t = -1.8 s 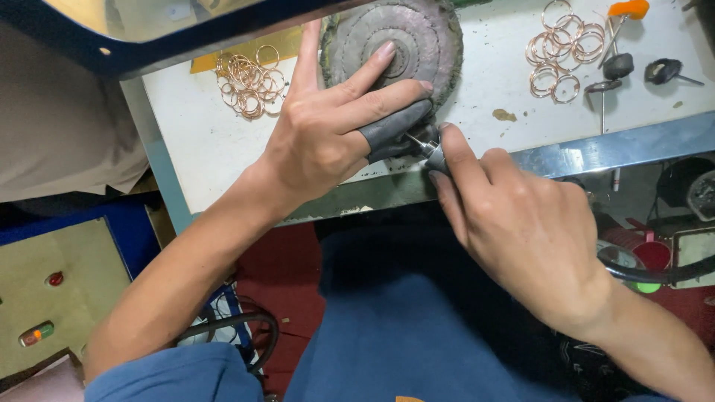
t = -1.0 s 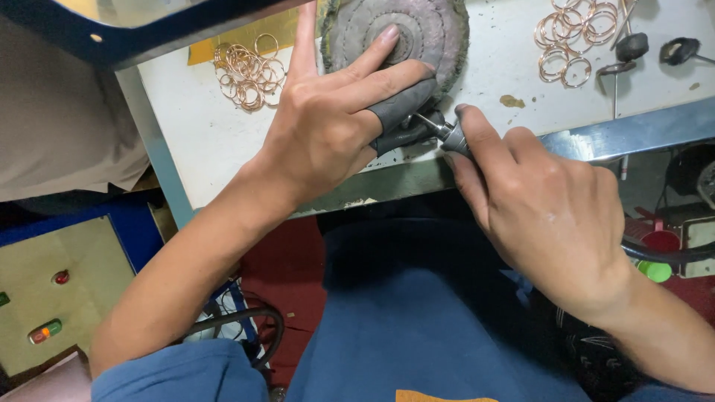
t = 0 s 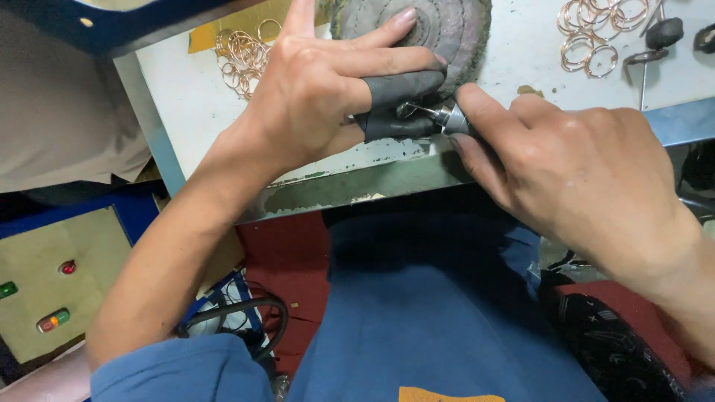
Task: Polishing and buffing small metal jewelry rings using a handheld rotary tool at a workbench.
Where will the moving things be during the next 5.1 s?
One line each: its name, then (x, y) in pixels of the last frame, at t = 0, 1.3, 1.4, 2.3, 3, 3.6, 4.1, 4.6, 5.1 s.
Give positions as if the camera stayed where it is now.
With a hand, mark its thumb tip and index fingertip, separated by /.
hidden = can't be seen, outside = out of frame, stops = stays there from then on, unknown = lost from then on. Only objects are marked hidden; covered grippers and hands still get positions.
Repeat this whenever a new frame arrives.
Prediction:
rotary tool handpiece: (458, 121) (464, 131) (466, 130) (466, 130) (528, 121) (524, 124) (488, 134) (463, 128) (571, 112)
silver ring: (404, 111) hidden hidden (412, 109) (408, 93) (405, 90) (417, 110) (416, 113) (430, 70)
left hand: (403, 83)/(405, 101) (365, 84)/(358, 118) (364, 83)/(357, 118) (359, 79)/(349, 126) (418, 109)/(362, 116) (419, 111)/(402, 86) (376, 81)/(358, 137) (384, 80)/(355, 138) (451, 95)/(429, 61)
right hand: (460, 142)/(478, 99) (465, 153)/(474, 106) (466, 152)/(473, 105) (465, 151)/(477, 100) (527, 135)/(541, 88) (520, 137)/(532, 84) (487, 154)/(493, 97) (462, 152)/(476, 99) (568, 131)/(586, 72)

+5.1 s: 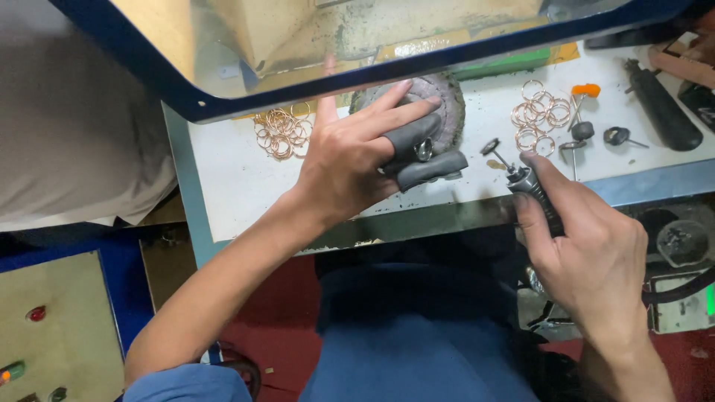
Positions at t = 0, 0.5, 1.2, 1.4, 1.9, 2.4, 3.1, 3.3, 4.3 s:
rotary tool handpiece: (526, 184) (524, 182) (435, 245) (433, 241) (418, 241) (398, 217) (383, 236) (379, 236) (373, 236)
silver ring: (423, 148) (426, 106) stops
black-handled chuck key: (664, 108) (664, 108) (664, 108) (664, 108) (650, 100) (677, 154) (538, 197) (690, 174) (676, 144)
left hand: (440, 167)/(424, 143) (379, 188)/(381, 123) (474, 270)/(468, 230) (471, 256)/(476, 215) (445, 253)/(449, 231) (357, 234)/(422, 222) (342, 229)/(406, 268) (337, 229)/(400, 269) (330, 227)/(410, 166)
right hand: (525, 198)/(533, 157) (521, 196)/(529, 155) (451, 266)/(472, 212) (465, 271)/(490, 196) (646, 127)/(678, 94) (660, 170)/(701, 143) (556, 212)/(562, 164) (638, 173)/(681, 151) (626, 160)/(667, 143)

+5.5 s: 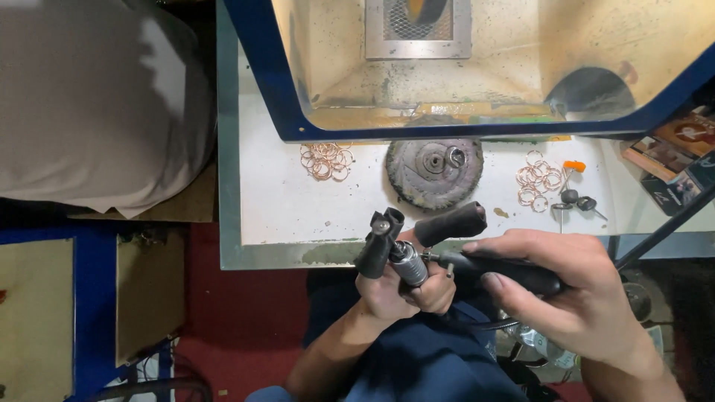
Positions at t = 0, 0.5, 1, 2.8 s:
rotary tool handpiece: (410, 266) (414, 272) (418, 270) (426, 281)
left hand: (384, 256)/(416, 298) (390, 252)/(473, 249) (397, 247)/(414, 296) (439, 262)/(447, 299)
right hand: (490, 281)/(477, 256) (477, 276)/(462, 253) (481, 278)/(467, 255) (504, 287)/(488, 263)

